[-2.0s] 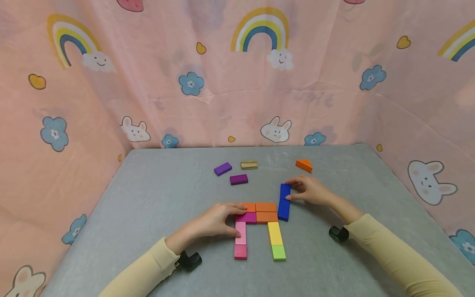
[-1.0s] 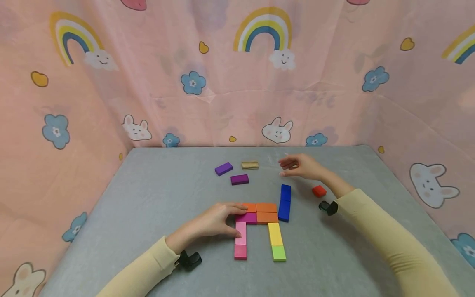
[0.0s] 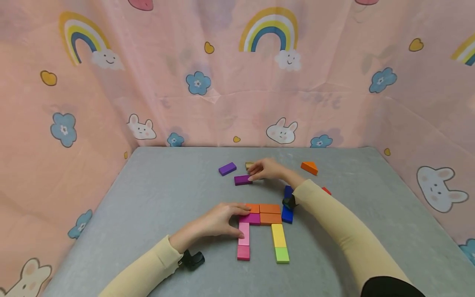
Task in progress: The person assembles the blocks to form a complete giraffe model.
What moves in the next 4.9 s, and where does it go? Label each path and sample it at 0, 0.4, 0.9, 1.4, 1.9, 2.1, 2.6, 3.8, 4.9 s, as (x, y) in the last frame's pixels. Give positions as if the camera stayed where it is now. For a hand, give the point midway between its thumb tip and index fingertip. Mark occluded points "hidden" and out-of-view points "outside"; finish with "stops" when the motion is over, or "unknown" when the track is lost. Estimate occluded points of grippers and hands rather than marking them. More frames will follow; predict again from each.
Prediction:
dark magenta-purple rectangular block: (243, 180) (243, 180) (245, 185) (247, 185) (248, 186) (248, 187) (248, 187) (291, 175) (291, 179)
right hand: (255, 175) (254, 176) (254, 176) (253, 180) (255, 181) (256, 183) (255, 186) (298, 174) (298, 176)

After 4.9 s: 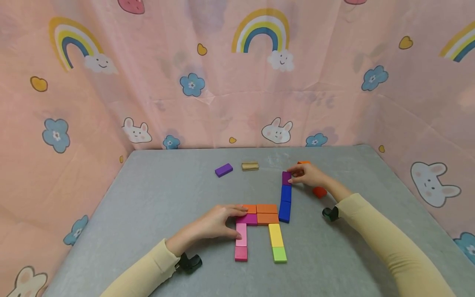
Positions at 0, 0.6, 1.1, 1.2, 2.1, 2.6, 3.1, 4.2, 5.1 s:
tan wooden block: (250, 167) (250, 167) (250, 167) (250, 167) (250, 167) (248, 166) (248, 169) (249, 173) (267, 166)
right hand: (294, 176) (293, 176) (293, 175) (293, 174) (264, 164) (261, 163) (260, 164) (257, 171) (273, 164)

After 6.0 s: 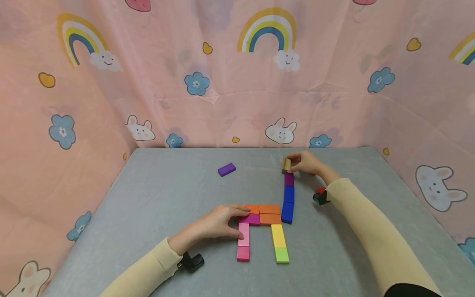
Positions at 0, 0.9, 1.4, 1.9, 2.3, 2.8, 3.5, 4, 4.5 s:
right hand: (293, 163) (297, 163) (297, 164) (296, 164) (298, 160) (318, 171) (329, 191) (328, 192) (325, 186)

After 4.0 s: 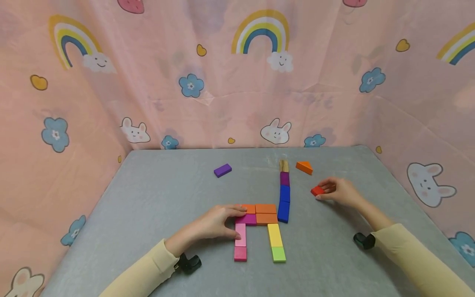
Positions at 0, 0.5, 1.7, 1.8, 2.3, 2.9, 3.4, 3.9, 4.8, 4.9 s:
small red square block: (318, 191) (315, 187) (287, 155) (287, 155) (286, 157) stops
right hand: (323, 191) (320, 185) (293, 153) (293, 154) (292, 155) (291, 156) (292, 156) (300, 148) (313, 168) (314, 168)

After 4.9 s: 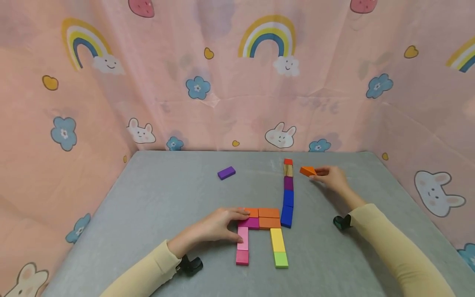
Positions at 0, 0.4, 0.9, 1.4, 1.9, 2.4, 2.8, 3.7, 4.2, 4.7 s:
orange triangular block: (309, 172) (308, 172) (306, 166) (303, 163) stops
right hand: (318, 173) (320, 173) (317, 166) (314, 163) (312, 163) (313, 164) (320, 164) (297, 190) (293, 198) unknown

